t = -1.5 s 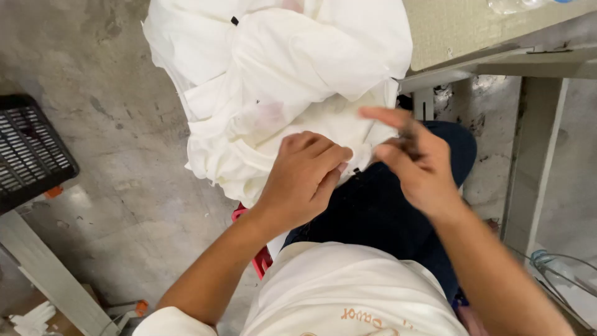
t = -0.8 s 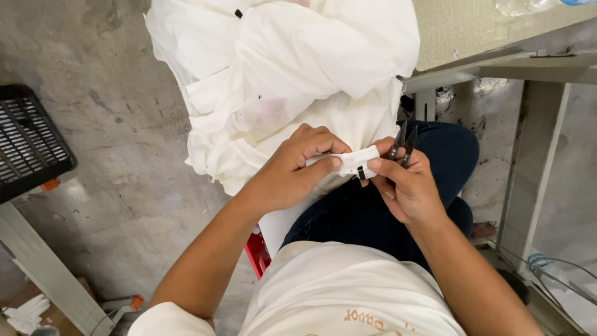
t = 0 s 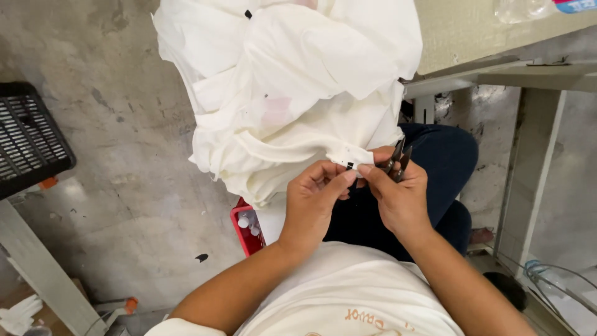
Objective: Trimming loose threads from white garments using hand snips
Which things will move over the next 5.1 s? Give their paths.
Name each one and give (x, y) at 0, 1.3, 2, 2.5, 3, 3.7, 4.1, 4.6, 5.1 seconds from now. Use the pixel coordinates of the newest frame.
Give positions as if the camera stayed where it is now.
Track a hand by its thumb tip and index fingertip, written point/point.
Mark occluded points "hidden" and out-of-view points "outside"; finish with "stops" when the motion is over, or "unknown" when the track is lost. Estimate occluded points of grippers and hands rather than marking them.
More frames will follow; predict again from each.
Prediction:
black thread snips: (398, 161) (372, 180) (364, 181) (379, 163) (388, 171) (359, 180) (396, 175) (489, 153) (537, 190)
white garment with black tag: (317, 135) (352, 141) (355, 135) (349, 147) (353, 155) (339, 153) (339, 152) (339, 148) (322, 117)
left hand: (354, 173)/(351, 174) (354, 179)/(351, 177) (357, 182)/(352, 182) (333, 177)/(328, 166) (357, 171)/(350, 162) (345, 172)/(351, 163) (341, 170)/(348, 159) (334, 165)/(344, 154) (195, 7)/outside
right hand: (360, 166)/(368, 157) (363, 185)/(367, 191) (364, 183)/(367, 200) (359, 167)/(355, 161) (363, 162)/(366, 154) (353, 163)/(355, 160) (375, 161)/(376, 164) (453, 145)/(461, 145) (515, 178)/(502, 196)

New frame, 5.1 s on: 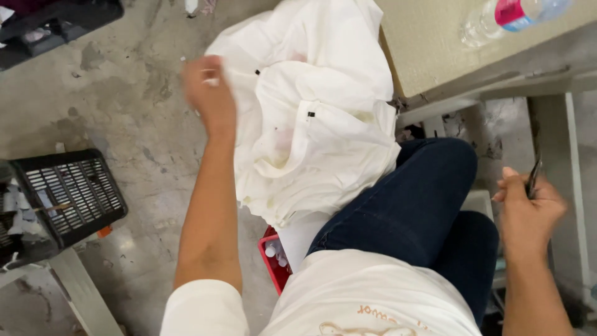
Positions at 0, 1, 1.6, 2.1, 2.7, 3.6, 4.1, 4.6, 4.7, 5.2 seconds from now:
black thread snips: (533, 179) (345, 169) (364, 133) (355, 153) (354, 157) (350, 175) (354, 169) (353, 165) (354, 164) (418, 157)
white garment with black tag: hidden (293, 178) (305, 165) (301, 156) (298, 162) (306, 159) stops
left hand: (217, 68)/(218, 61) (242, 174)/(246, 169) (313, 181)/(316, 179) (315, 150)/(310, 154) (330, 169)/(331, 175) (334, 173)/(331, 176) (334, 172)/(331, 175) (332, 172)/(330, 173) (331, 173)/(331, 174) (330, 176)/(330, 178)
right hand: (510, 171)/(501, 190) (350, 173)/(339, 158) (349, 142)/(349, 143) (336, 161)/(334, 148) (335, 164)/(333, 163) (343, 177)/(349, 184) (353, 170)/(362, 185) (340, 164)/(330, 154) (335, 164)/(329, 156) (413, 133)/(418, 148)

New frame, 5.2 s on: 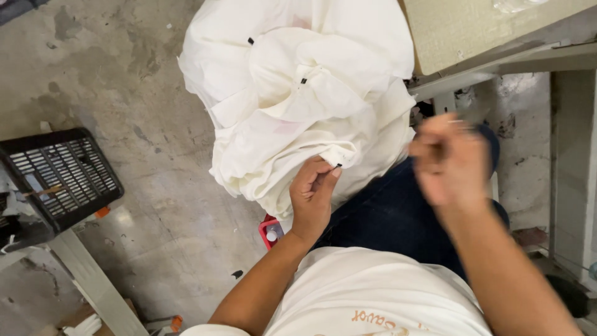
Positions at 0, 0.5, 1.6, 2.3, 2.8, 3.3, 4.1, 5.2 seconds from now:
black thread snips: (437, 149) (368, 157) (373, 153) (365, 167) (366, 169) (370, 172) (422, 148) (380, 147)
white garment with black tag: (308, 149) (313, 150) (309, 139) (310, 136) (310, 136) (311, 139) (320, 155) (343, 156)
left hand: (336, 170)/(336, 173) (342, 170)/(340, 172) (348, 167)/(344, 169) (346, 170)/(339, 172) (348, 173)/(340, 175) (349, 174)/(343, 178) (351, 183)/(348, 184) (348, 161)/(355, 155)
right hand: (433, 122)/(437, 140) (351, 156)/(349, 153) (356, 160)/(353, 152) (356, 170)/(367, 169) (360, 172)/(367, 177) (362, 175)/(370, 178) (418, 151)/(409, 169) (363, 159)/(361, 157)

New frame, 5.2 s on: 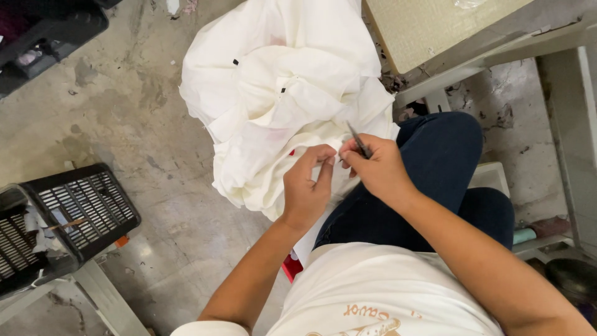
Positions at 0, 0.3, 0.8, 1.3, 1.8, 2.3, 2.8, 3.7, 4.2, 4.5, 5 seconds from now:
black thread snips: (359, 143) (357, 151) (359, 146) (500, 142) (556, 143) (357, 152) (362, 134) (365, 138) (355, 163) (334, 157) (336, 157)
white garment with black tag: (308, 145) (315, 146) (311, 142) (309, 153) (309, 153) (307, 145) (298, 133) (293, 145) (284, 149) (276, 148) (266, 143)
left hand: (329, 157)/(333, 150) (320, 148)/(318, 145) (326, 156)/(329, 158) (304, 155)/(298, 138) (182, 249)/(135, 262) (323, 161)/(318, 163) (321, 143)/(321, 149) (320, 165)/(326, 170) (315, 162)/(313, 167) (322, 164)/(319, 165) (323, 162)/(318, 164)
right hand: (346, 155)/(343, 153) (339, 161)/(336, 159) (342, 156)/(340, 158) (467, 137)/(469, 143) (518, 148)/(516, 141) (339, 162)/(340, 156) (341, 151)/(345, 148) (346, 153)/(347, 149) (337, 164)/(334, 156) (329, 163)/(342, 163) (335, 161)/(349, 169)

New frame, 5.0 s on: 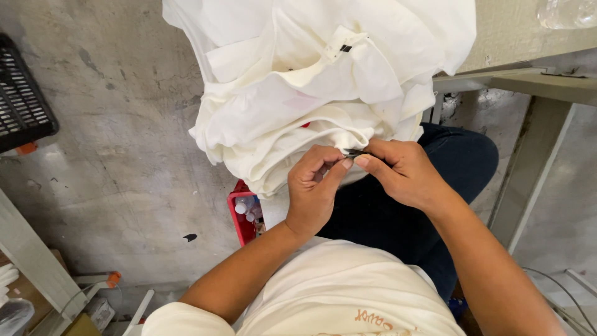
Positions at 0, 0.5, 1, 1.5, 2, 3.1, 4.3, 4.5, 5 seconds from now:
black thread snips: (360, 153) (375, 157) (390, 160) (379, 140) (374, 142) (391, 145) (373, 183) (352, 182) (371, 131)
white garment with black tag: (319, 131) (321, 135) (349, 145) (350, 138) (339, 127) (343, 135) (322, 79) stops
left hand: (350, 159)/(345, 160) (344, 160)/(340, 164) (351, 153)/(347, 154) (359, 161)/(364, 160) (365, 168)/(348, 153) (338, 198)/(339, 148) (309, 193)/(321, 182) (324, 162)/(324, 159) (302, 154)/(303, 167)
right hand: (359, 158)/(370, 172) (419, 145)/(413, 176) (364, 169)/(366, 163) (356, 148)/(356, 150) (353, 146)/(354, 151) (363, 147)/(369, 149) (361, 185)/(357, 180) (339, 198)/(344, 164) (355, 139)/(355, 140)

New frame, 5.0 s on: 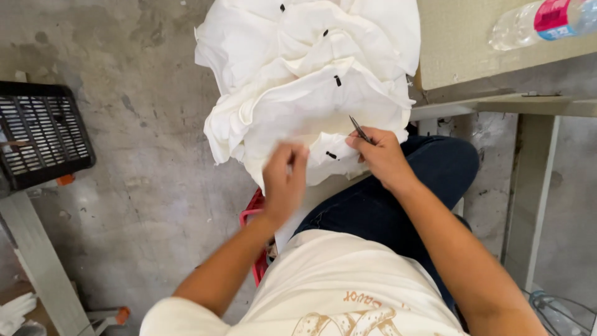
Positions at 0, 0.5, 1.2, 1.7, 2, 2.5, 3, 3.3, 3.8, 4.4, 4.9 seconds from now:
black thread snips: (362, 133) (341, 162) (358, 135) (352, 136) (366, 143) (342, 152) (345, 154) (342, 154) (345, 141) (353, 144) (351, 146)
white garment with black tag: (324, 147) (311, 145) (312, 142) (311, 141) (310, 142) (308, 141) (309, 141) (307, 140) (318, 144) (327, 148) (327, 148)
left hand: (304, 146)/(305, 159) (325, 160)/(325, 163) (327, 156)/(325, 161) (326, 157)/(325, 160) (326, 157)/(326, 161) (327, 159)/(325, 162) (328, 160)/(326, 163) (328, 161)/(327, 164) (313, 146)/(317, 149) (329, 137)/(326, 148) (327, 151)/(324, 159)
right hand: (349, 139)/(349, 140) (335, 165)/(330, 149) (340, 142)/(339, 138) (335, 144)/(334, 144) (349, 142)/(350, 137) (329, 161)/(342, 157) (337, 161)/(344, 155) (330, 159)/(322, 144) (330, 159)/(329, 139) (338, 155)/(339, 149) (332, 160)/(336, 155)

